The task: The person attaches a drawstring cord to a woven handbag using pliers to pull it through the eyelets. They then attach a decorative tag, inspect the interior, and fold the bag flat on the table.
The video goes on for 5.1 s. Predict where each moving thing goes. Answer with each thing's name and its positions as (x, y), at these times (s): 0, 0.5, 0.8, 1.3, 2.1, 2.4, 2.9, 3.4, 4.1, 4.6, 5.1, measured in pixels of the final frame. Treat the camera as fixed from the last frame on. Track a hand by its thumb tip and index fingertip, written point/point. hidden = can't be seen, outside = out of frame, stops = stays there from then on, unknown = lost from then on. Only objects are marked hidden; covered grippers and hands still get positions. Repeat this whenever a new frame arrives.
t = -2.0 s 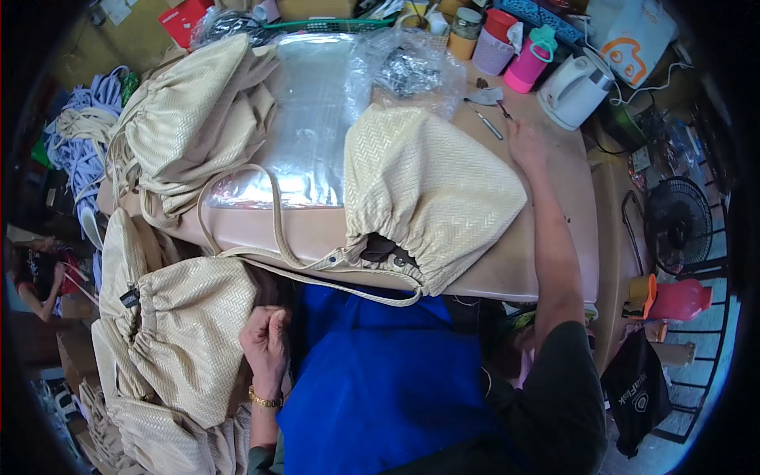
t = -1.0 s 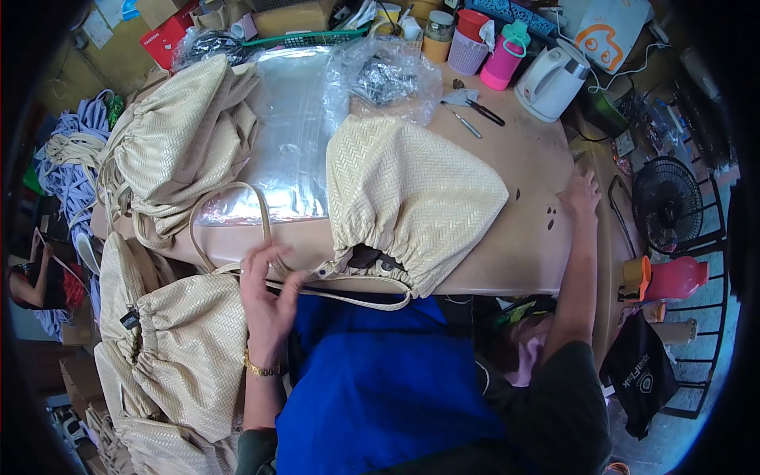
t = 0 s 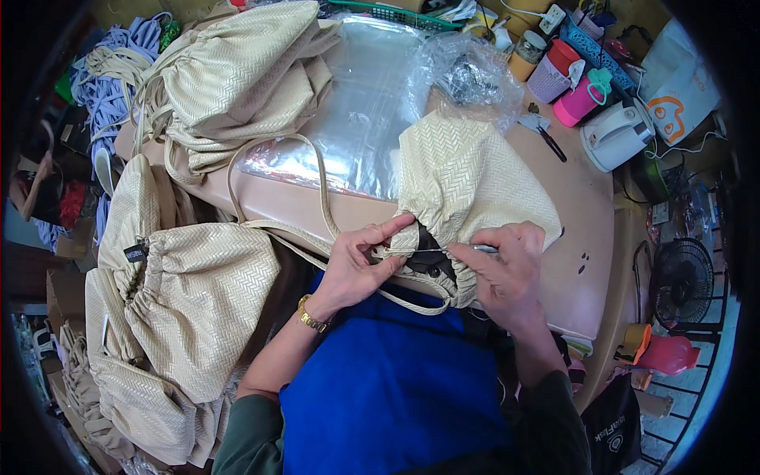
thin metal awl tool: (473, 248) (467, 245) (461, 245) (442, 245) (449, 246) (448, 242) (439, 239) (442, 237) (434, 241) (446, 232) (457, 232)
left hand: (401, 261)/(409, 218) (400, 261)/(407, 218) (396, 262)/(406, 220) (404, 261)/(409, 218) (401, 264)/(410, 224) (398, 266)/(407, 223) (380, 254)/(411, 221) (375, 253)/(391, 208) (397, 266)/(394, 210) (391, 265)/(392, 243) (380, 243)/(393, 221)
right hand: (477, 265)/(456, 248) (474, 263)/(452, 244) (461, 261)/(446, 242) (463, 250)/(443, 241) (463, 258)/(438, 247) (455, 255)/(430, 244) (445, 247)/(435, 237) (457, 247)/(434, 237) (454, 241)/(446, 236) (449, 241)/(449, 222) (468, 222)/(452, 208)

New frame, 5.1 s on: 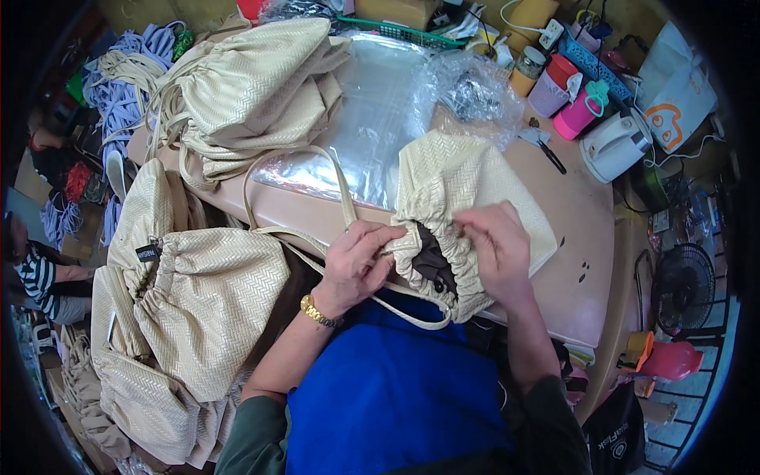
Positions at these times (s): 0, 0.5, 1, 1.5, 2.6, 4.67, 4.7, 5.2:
cream woven drawstring handbag: (467, 204) (459, 211) (457, 212) (457, 211) (457, 211) (440, 212) (439, 211) (452, 246)
thin metal awl tool: (459, 240) (469, 239) (449, 237) (443, 238) (447, 239) (418, 243) (419, 241) (418, 232)
right hand: (470, 232)/(455, 217) (472, 254)/(455, 236) (469, 246)/(449, 233) (472, 244)/(446, 235) (463, 251)/(436, 238) (451, 249)/(436, 237) (453, 242)/(439, 232) (433, 219)/(424, 222)

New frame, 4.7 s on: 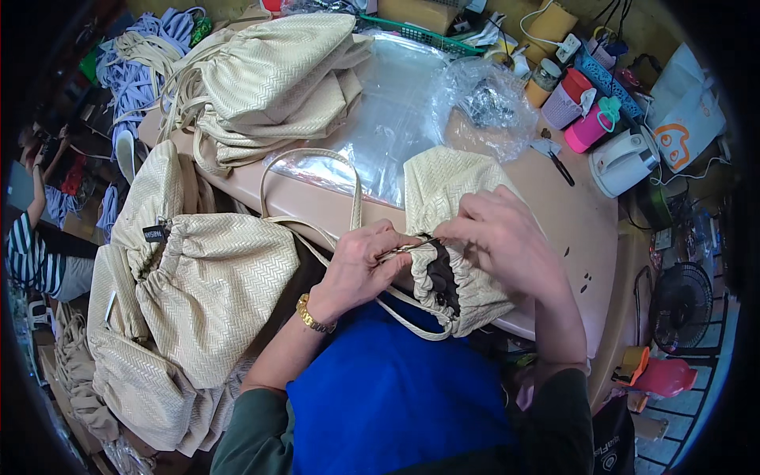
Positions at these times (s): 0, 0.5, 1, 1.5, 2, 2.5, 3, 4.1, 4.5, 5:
cream woven drawstring handbag: (451, 211) (462, 246) (465, 246) (458, 211) (461, 211) (460, 250) (463, 242) (454, 208) (452, 201) (464, 215)
thin metal awl tool: (432, 239) (430, 230) (450, 238) (455, 236) (458, 239) (436, 233) (425, 229) (458, 228) (429, 237) (458, 239)
right hand: (464, 241)/(452, 231) (445, 218)/(436, 221) (455, 229)/(448, 235) (461, 251)/(449, 240) (461, 259)/(455, 243) (460, 231)/(457, 224) (437, 222)/(432, 221) (462, 242)/(449, 234) (455, 232)/(442, 230) (486, 243)/(466, 236)

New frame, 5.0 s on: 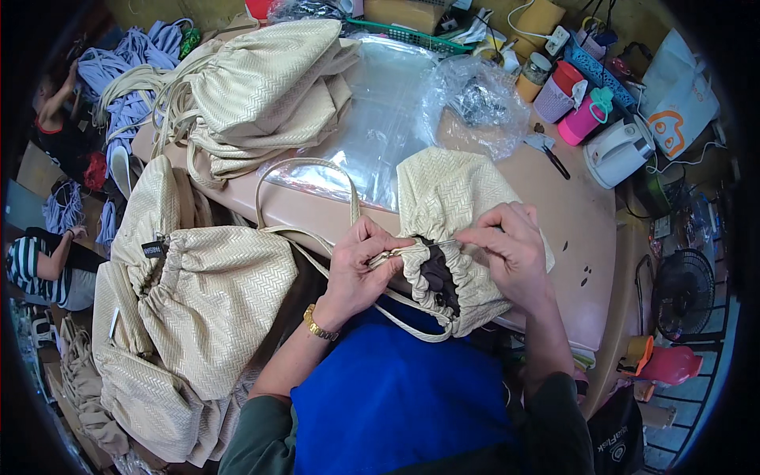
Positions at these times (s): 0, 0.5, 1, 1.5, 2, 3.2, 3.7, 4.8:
cream woven drawstring handbag: (461, 216) (461, 217) (461, 216) (461, 215) (462, 217) (512, 219) (516, 131) (521, 230)
thin metal awl tool: (455, 241) (465, 244) (446, 246) (452, 242) (465, 248) (575, 272) (563, 229) (498, 161)
left hand: (407, 261)/(410, 240) (401, 260)/(409, 238) (399, 261)/(406, 239) (399, 262)/(407, 239) (398, 261)/(407, 239) (490, 222)/(555, 208) (454, 170)/(481, 129) (443, 267)/(471, 244)
right hand: (484, 244)/(464, 238) (480, 254)/(456, 243) (463, 246)/(450, 240) (474, 242)/(464, 238) (477, 258)/(455, 244) (548, 244)/(568, 239) (539, 207)/(565, 184) (485, 172)/(482, 161)

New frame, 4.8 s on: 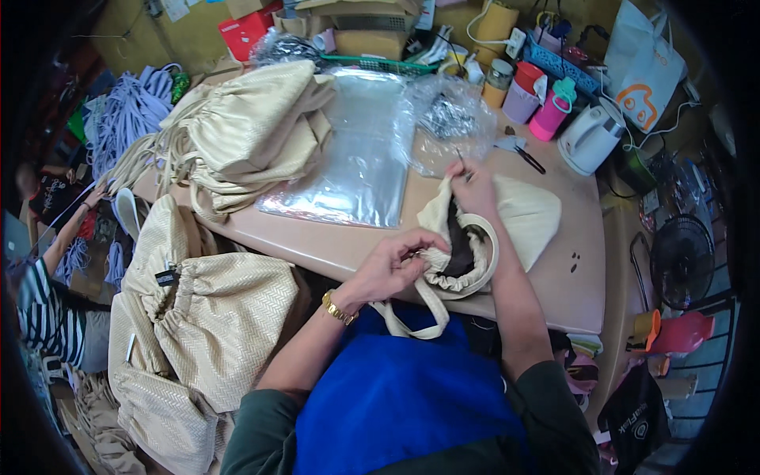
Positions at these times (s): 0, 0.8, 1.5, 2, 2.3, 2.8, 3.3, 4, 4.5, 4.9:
cream woven drawstring handbag: (493, 226) (487, 234) (485, 232) (478, 229) (477, 230) (470, 225) (460, 220) (453, 222) (454, 222) (459, 216)
thin metal awl tool: (464, 167) (468, 275) (462, 272) (474, 262) (471, 262) (449, 254) (442, 249) (455, 240) (448, 240) (430, 245)
left hand: (423, 270)/(444, 245) (422, 289)/(442, 252) (422, 290)/(442, 255) (415, 275)/(426, 235) (414, 275)/(429, 236) (409, 271)/(417, 229) (401, 265)/(407, 221) stops
right hand: (455, 180)/(450, 171) (494, 287)/(479, 273) (490, 274)/(468, 266) (489, 271)/(462, 259) (481, 275)/(460, 260) (475, 258)/(447, 245) (467, 251)/(444, 242) (469, 251)/(445, 238) (460, 251)/(435, 237) (458, 244)/(436, 239)

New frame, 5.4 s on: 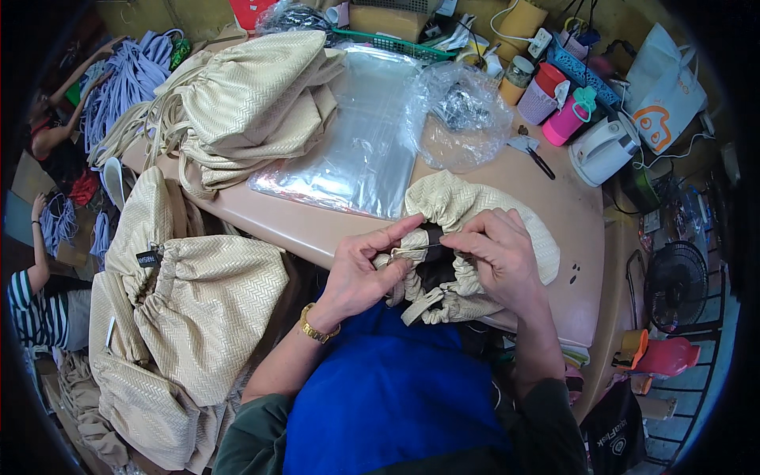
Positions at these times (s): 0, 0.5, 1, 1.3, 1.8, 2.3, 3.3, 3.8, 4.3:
cream woven drawstring handbag: (471, 217) (467, 212) (463, 210) (459, 212) (465, 209) (471, 228) (469, 220) (465, 222) (471, 249)
thin metal awl tool: (439, 245) (434, 245) (434, 243) (454, 239) (437, 243) (445, 238) (457, 244) (465, 243) (485, 216)
left hand: (408, 265)/(417, 219) (406, 263)/(414, 216) (408, 264)/(417, 217) (406, 268)/(418, 222) (409, 265)/(419, 218) (408, 264)/(414, 215) (408, 268)/(414, 222) (409, 265)/(414, 218) (384, 248)/(414, 239)
right hand: (474, 249)/(450, 242) (455, 251)/(440, 237) (464, 243)/(443, 237) (464, 253)/(440, 241) (457, 248)/(447, 237) (449, 234)/(447, 233) (480, 248)/(468, 239) (478, 254)/(459, 241) (481, 220)/(475, 214)

